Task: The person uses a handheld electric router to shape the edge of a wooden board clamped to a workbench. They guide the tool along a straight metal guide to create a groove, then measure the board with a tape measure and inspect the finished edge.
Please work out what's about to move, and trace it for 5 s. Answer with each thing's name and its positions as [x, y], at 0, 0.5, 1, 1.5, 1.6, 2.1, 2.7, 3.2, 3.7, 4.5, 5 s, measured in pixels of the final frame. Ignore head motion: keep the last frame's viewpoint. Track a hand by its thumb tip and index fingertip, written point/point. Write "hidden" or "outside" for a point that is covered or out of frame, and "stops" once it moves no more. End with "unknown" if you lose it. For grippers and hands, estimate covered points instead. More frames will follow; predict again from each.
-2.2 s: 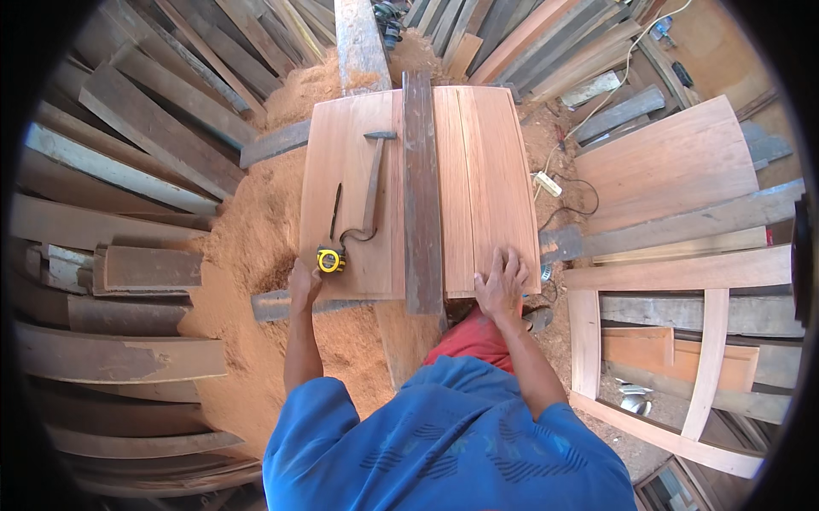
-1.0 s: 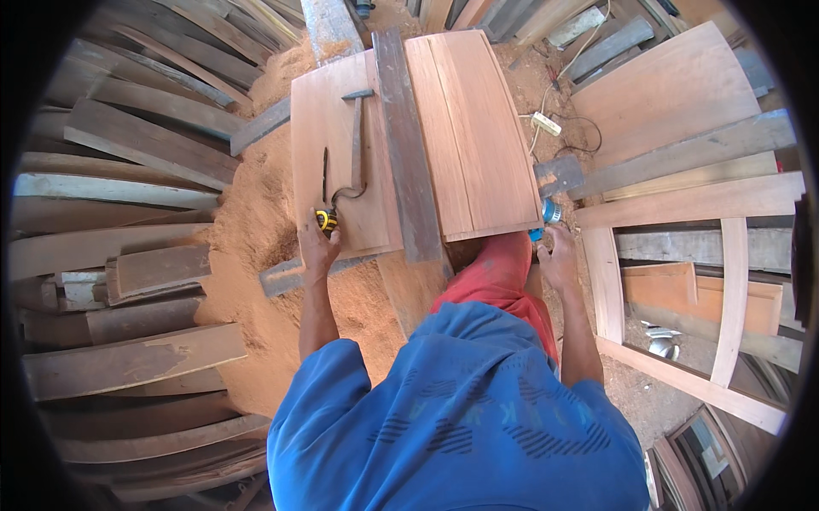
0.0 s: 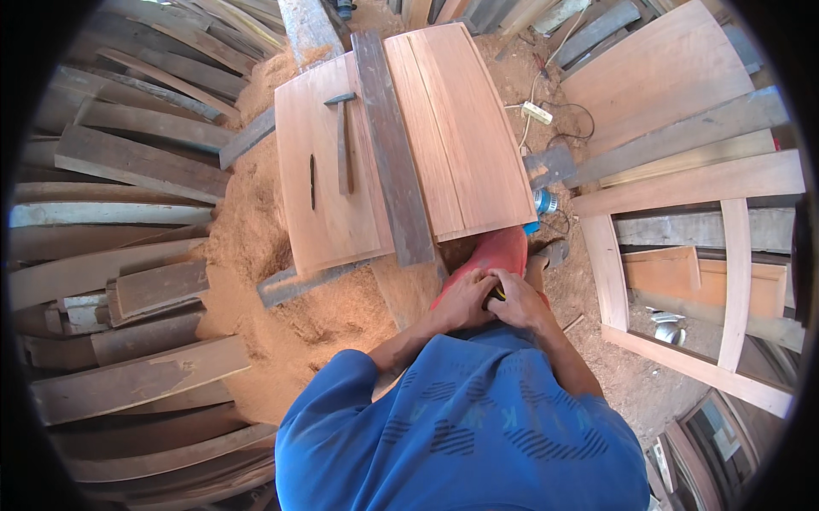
yellow and black tape measure: [496, 293] [501, 279] [554, 195] [539, 187] [540, 186] [540, 188] [547, 116] [495, 49] [476, 35] [478, 39] [519, 95]
left hand: [493, 309]/[499, 276] [494, 273]/[500, 268] [445, 202]/[444, 192] [453, 199]/[453, 192] [453, 199]/[453, 192] [452, 199]/[451, 193] [459, 161]/[436, 138] [462, 171]/[437, 152] [466, 180]/[441, 161] [464, 183]/[439, 163] [460, 177]/[435, 158]
right hand: [491, 301]/[497, 268] [490, 287]/[505, 255] [553, 206]/[543, 186] [540, 197]/[528, 179] [540, 198]/[527, 179] [540, 199]/[528, 179] [547, 126]/[537, 108] [498, 57]/[489, 47] [479, 43]/[470, 36] [479, 47]/[471, 39] [517, 100]/[512, 90]

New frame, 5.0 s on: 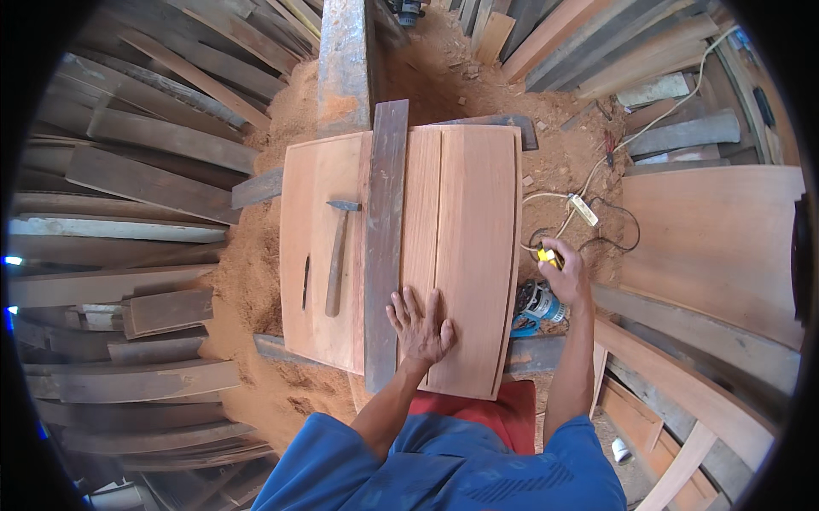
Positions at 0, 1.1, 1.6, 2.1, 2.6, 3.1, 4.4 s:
yellow and black tape measure: [549, 257] [488, 440] [463, 430] [365, 408] stops
wooden-handled hammer: [337, 255] [337, 255] [337, 255] [337, 255] [337, 255] [337, 255] [273, 372]
thin black pen: [306, 282] [306, 282] [306, 282] [306, 282] [306, 282] [306, 282] [294, 377]
left hand: [449, 321]/[432, 292] [443, 319]/[444, 288] [383, 372]/[381, 354] [372, 394]/[384, 382] [360, 372]/[354, 357] [315, 267]/[310, 257] [308, 383]/[299, 385]
right hand: [542, 264]/[546, 240] [482, 436]/[497, 420] [457, 422]/[481, 401] [389, 407]/[403, 384] [509, 374]/[529, 368] [507, 379]/[527, 371] [524, 342]/[538, 335]

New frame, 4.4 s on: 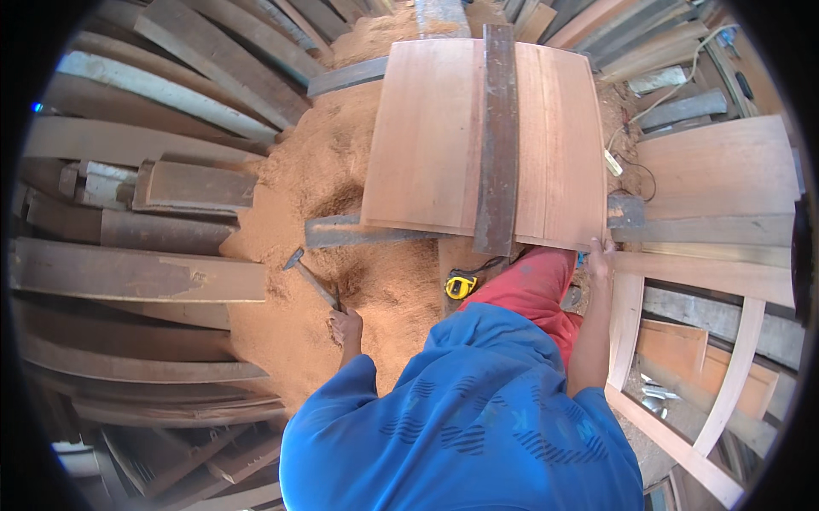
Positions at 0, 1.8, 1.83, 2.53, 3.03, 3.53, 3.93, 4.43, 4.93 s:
thin black pen: [337, 296] [367, 292] stops
wooden panel with dark center strip: [499, 139] [502, 78] [501, 79] [499, 113] [499, 143] [494, 143] [487, 137] [487, 132] [491, 140]
left hand: [350, 309]/[336, 313] [306, 107]/[313, 114] [306, 107]/[313, 114] [324, 136]/[329, 138] [386, 193]/[364, 196] [529, 164]/[501, 132] [537, 169]/[503, 135] [534, 180]/[508, 137] [546, 183]/[518, 157]
right hand: [594, 239]/[601, 240] [673, 131]/[661, 134] [674, 131]/[662, 135] [653, 173]/[645, 181] [601, 232]/[592, 237] [598, 237]/[617, 231] [582, 177]/[606, 159] [579, 177]/[594, 175] [589, 180]/[599, 184]

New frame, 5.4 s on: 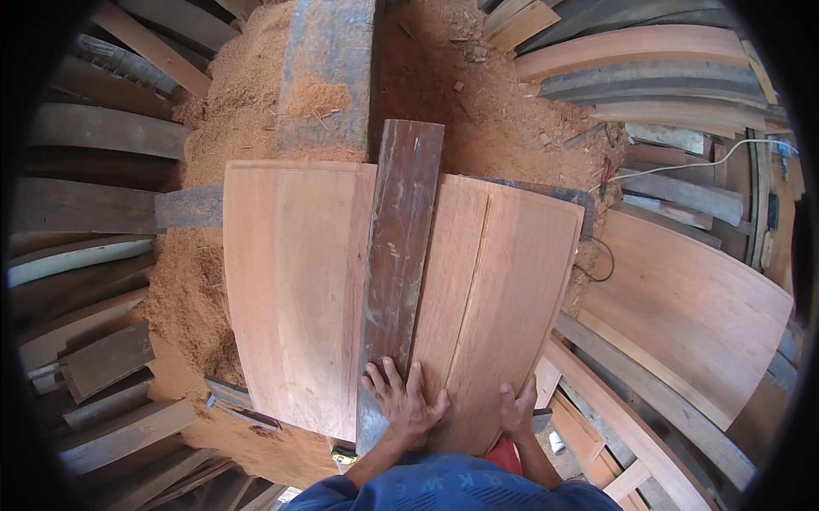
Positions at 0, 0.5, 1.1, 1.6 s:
wooden panel with dark center strip: [392, 294] [386, 299] [377, 315] [378, 327]
left hand: [442, 392]/[413, 361] [438, 380]/[409, 350] [426, 367]/[427, 341] [427, 366]/[416, 338]
right hand: [503, 386]/[520, 367] [504, 371]/[517, 356] [506, 376]/[523, 360] [523, 418]/[528, 411]

